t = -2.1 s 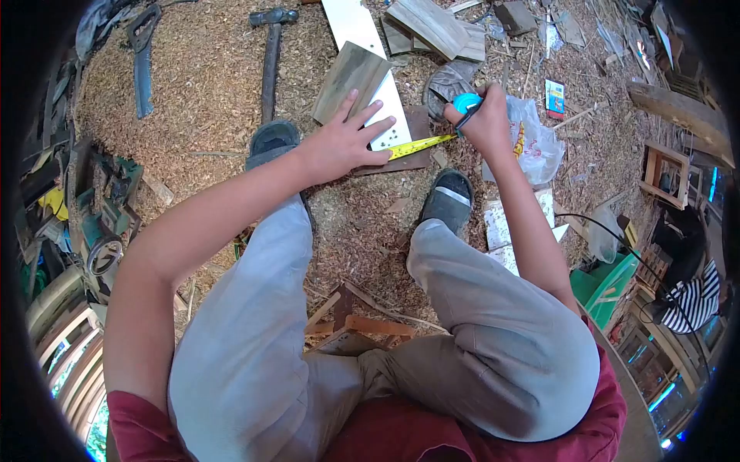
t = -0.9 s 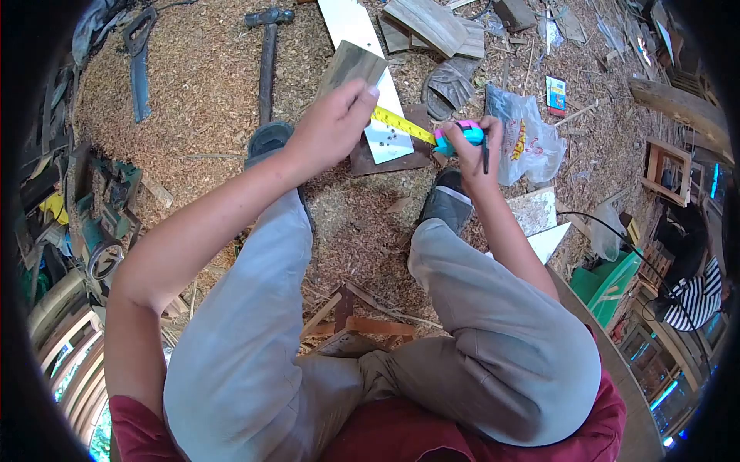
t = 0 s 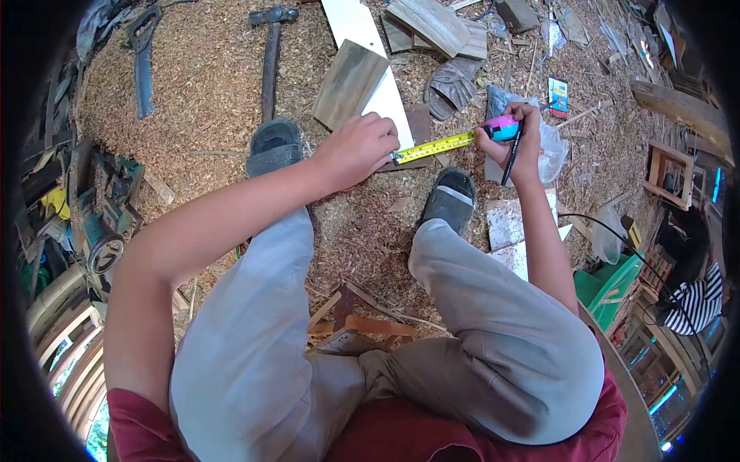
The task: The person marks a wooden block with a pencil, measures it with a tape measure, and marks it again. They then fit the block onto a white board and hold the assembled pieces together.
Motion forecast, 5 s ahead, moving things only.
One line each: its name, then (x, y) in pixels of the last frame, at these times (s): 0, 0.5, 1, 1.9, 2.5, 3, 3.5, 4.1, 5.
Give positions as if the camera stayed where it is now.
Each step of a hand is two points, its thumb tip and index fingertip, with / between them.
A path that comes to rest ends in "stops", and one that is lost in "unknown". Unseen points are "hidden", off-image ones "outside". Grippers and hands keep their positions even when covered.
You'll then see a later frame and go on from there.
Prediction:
turquoise and pink tape measure: (499, 128) (502, 128) (502, 129) (501, 129) (495, 144) (494, 140) (485, 141) (489, 114) (504, 74)
black pencil: (512, 152) (515, 152) (515, 152) (514, 153) (517, 166) (516, 159) (507, 154) (504, 132) (444, 145)
grey-brown wooden block: (350, 85) (350, 85) (350, 85) (350, 85) (350, 85) (350, 85) (350, 85) (340, 80) (423, 121)
left hand: (388, 158)/(393, 149) (395, 153)/(395, 147) (394, 154)/(395, 148) (394, 154)/(393, 148) (387, 143)/(387, 139) (387, 139)/(387, 137) (382, 134)/(382, 135) (348, 119)/(311, 70) (373, 149)/(400, 99)
right hand: (478, 131)/(515, 116) (480, 129)/(517, 116) (480, 129)/(516, 115) (480, 130)/(515, 118) (473, 148)/(502, 130) (478, 134)/(502, 130) (468, 138)/(496, 130) (475, 104)/(504, 107) (416, 136)/(428, 102)

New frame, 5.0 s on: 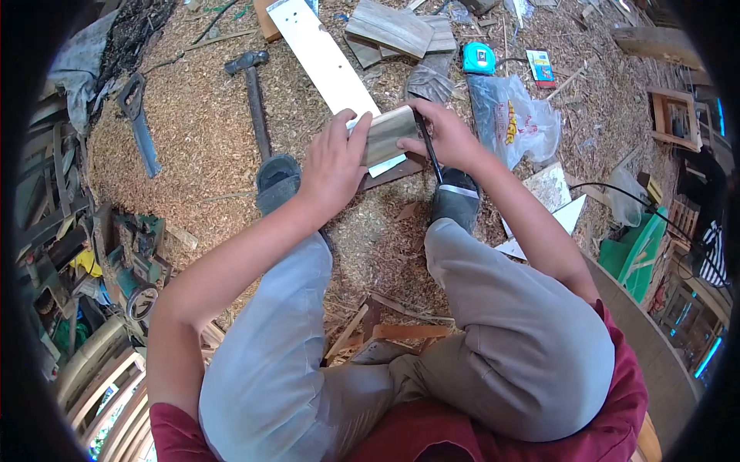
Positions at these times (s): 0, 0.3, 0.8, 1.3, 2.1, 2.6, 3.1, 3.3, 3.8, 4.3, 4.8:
black pencil: (429, 147) (432, 160) (439, 174) (441, 184) (445, 152) (450, 149) (460, 154) (452, 157) (455, 159) (451, 160) (452, 166)
grey-brown wooden block: (383, 136) (387, 150) (400, 175) (373, 181) (359, 145) (358, 174) (353, 156) (350, 156) (367, 161) (394, 163) (411, 166)
left hand: (362, 166)/(372, 115) (353, 180)/(347, 141) (347, 194)/(354, 174) (343, 193)/(348, 176) (344, 165)/(345, 159) (368, 160)/(367, 146) (350, 177)/(338, 166) (347, 179)/(338, 166) (347, 184)/(337, 169) (349, 185)/(338, 171) (352, 188)/(342, 176)
right hand: (400, 144)/(404, 109) (406, 151)/(405, 123) (422, 156)/(416, 143) (425, 161)/(424, 155) (413, 139)/(414, 124) (394, 144)/(393, 134) (410, 144)/(409, 122) (408, 143)/(404, 123) (416, 150)/(413, 130) stops

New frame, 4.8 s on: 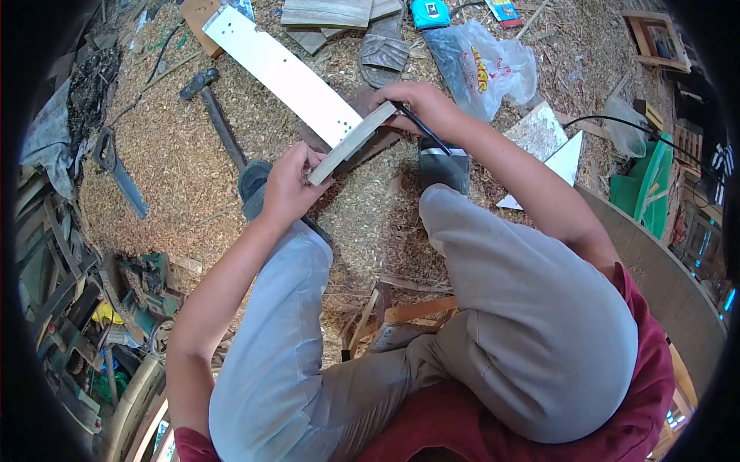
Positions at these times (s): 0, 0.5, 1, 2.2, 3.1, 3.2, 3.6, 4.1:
left hand: (326, 177)/(311, 168) (326, 178)/(310, 168) (331, 177)/(318, 162) (335, 171)/(329, 153) stops

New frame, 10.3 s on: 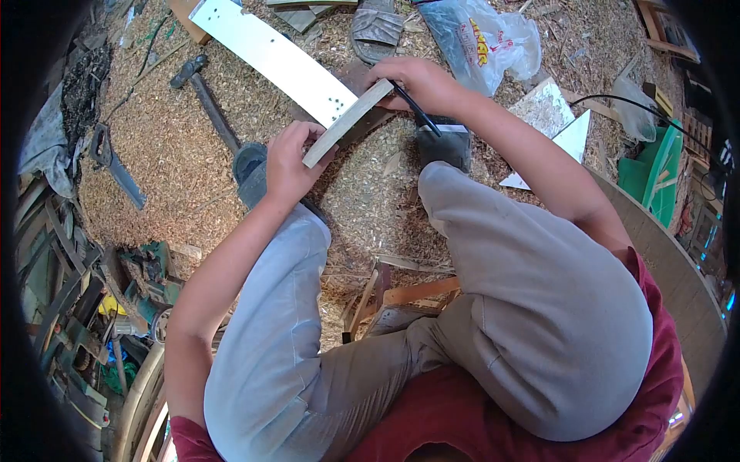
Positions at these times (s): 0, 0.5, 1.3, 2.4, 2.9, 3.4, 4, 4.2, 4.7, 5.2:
black pencil: (415, 109) (424, 95) (401, 62) hidden hidden hidden hidden hidden hidden hidden
left hand: (331, 151)/(321, 135) (305, 167)/(303, 128) (289, 136)/(295, 127) (284, 121)/(306, 121) (333, 173)/(309, 119) (327, 162)/(317, 134) (323, 160)/(319, 137) stops
right hand: (384, 103)/(369, 85) (401, 125)/(381, 53) (414, 63)/(392, 40) (392, 99)/(369, 59) (387, 100)/(367, 57) (379, 104)/(360, 78) (381, 100)/(361, 78) (380, 101)/(364, 83) stops

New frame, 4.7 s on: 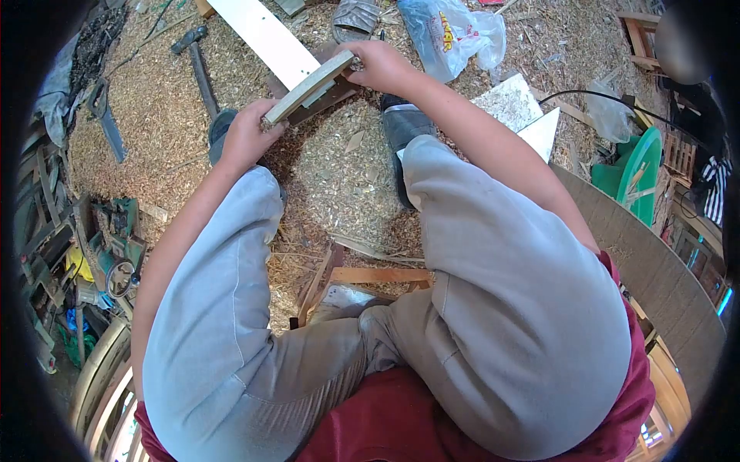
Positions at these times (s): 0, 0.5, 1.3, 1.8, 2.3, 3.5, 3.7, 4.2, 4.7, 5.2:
left hand: (283, 125)/(282, 104) (284, 124)/(283, 106) (284, 123)/(283, 106) (284, 123)/(281, 108) (285, 123)/(282, 103) (285, 121)/(283, 105) (286, 122)/(283, 105) (272, 125)/(278, 96) (255, 81)/(251, 70) (255, 64)/(253, 61)
right hand: (347, 77)/(335, 58) (347, 78)/(336, 60) (346, 79)/(335, 60) (348, 79)/(335, 62) (350, 78)/(339, 55) (350, 77)/(336, 55) (349, 75)/(339, 58) (362, 72)/(348, 43) (379, 38)/(355, 13) (334, 28)/(307, 16)

